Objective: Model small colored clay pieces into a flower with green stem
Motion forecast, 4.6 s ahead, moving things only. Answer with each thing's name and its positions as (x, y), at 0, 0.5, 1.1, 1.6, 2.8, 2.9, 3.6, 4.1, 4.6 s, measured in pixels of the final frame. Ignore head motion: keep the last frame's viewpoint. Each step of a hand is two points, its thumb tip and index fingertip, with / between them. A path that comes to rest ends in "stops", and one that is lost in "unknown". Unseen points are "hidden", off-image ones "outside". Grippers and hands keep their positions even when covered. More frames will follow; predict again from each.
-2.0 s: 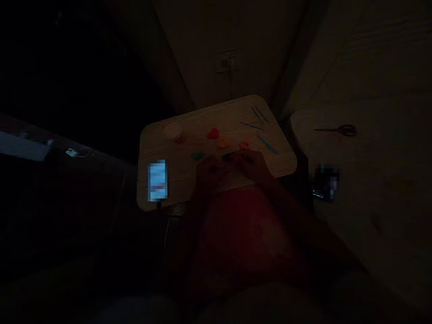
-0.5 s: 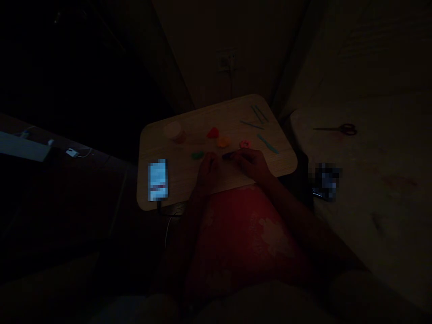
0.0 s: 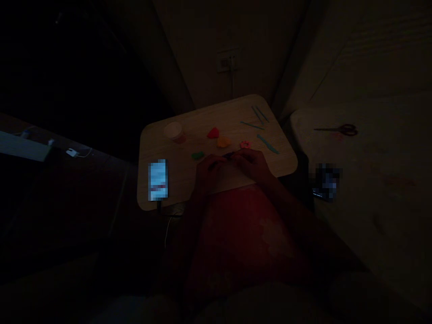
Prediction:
left hand: (222, 162)/(226, 162) (223, 162)/(225, 168) (224, 161)/(225, 162) (218, 157)/(217, 168) (217, 158)/(218, 156) (215, 154)/(217, 155) (220, 156)/(220, 155) stops
right hand: (234, 157)/(231, 160) (234, 157)/(231, 159) (234, 157)/(231, 160) (237, 155)/(234, 159) (230, 158)/(227, 146) stops

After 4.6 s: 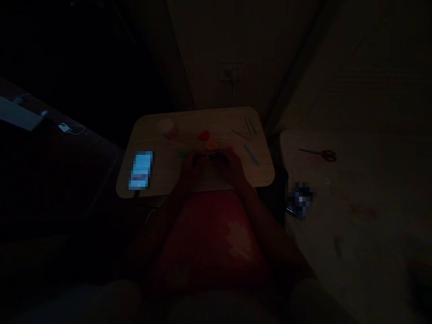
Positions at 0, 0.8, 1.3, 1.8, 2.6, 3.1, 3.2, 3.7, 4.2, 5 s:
right hand: (216, 161)/(213, 151) (218, 159)/(216, 150) (212, 162)/(215, 158) (211, 164)/(209, 155) (214, 161)/(208, 159) (215, 161)/(208, 157) (214, 161)/(208, 157) (213, 164)/(209, 156) (212, 166)/(207, 158) (218, 159)/(217, 154)

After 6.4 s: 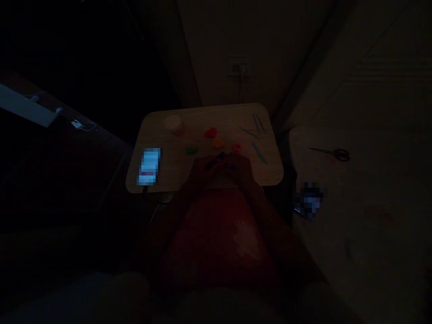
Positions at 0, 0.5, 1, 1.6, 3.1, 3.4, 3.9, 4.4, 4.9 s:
left hand: (223, 164)/(221, 165) (220, 163)/(219, 170) (217, 161)/(213, 170) (214, 157)/(211, 167) stops
right hand: (218, 164)/(217, 165) (218, 164)/(219, 169) (237, 150)/(233, 154) (233, 153)/(226, 150) (227, 155)/(225, 150) (226, 157)/(227, 155) (228, 155)/(230, 161) (233, 152)/(225, 149) (227, 155)/(225, 155)

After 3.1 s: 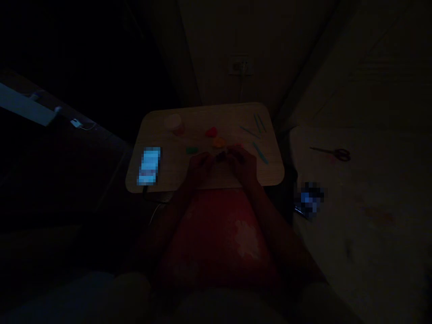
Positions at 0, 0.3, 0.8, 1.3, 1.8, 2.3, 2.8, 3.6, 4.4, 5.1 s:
right hand: (228, 155)/(226, 150) (227, 156)/(228, 155) (229, 154)/(231, 160) (234, 151)/(225, 148) (227, 155)/(225, 155) (231, 152)/(232, 163) (232, 153)/(229, 150) (232, 153)/(229, 149) (230, 154)/(228, 151) (229, 155)/(226, 155)

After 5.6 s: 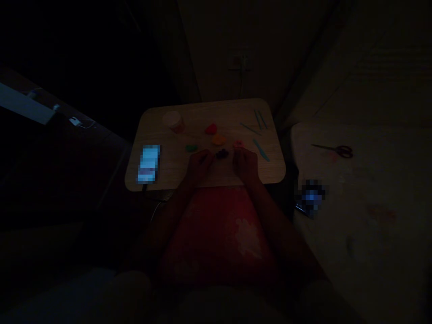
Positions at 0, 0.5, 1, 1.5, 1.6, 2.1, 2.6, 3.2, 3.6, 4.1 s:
right hand: (236, 147)/(235, 162) (235, 147)/(236, 154) (233, 149)/(230, 150) (233, 149)/(230, 152) (233, 149)/(230, 152) (233, 148)/(231, 155) (231, 150)/(229, 152) (231, 150)/(229, 153) (231, 150)/(229, 153) (225, 154)/(228, 154)

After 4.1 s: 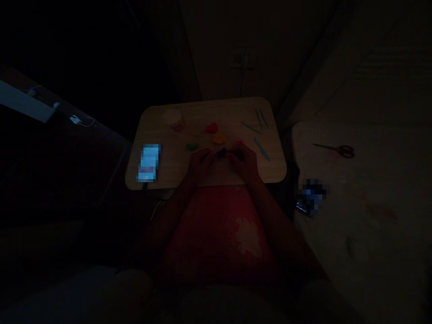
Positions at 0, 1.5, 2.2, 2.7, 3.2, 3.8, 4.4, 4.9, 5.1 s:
left hand: (216, 152)/(212, 163) (216, 151)/(217, 159) (223, 161)/(222, 156) (224, 161)/(222, 159) (212, 150)/(211, 165) unknown

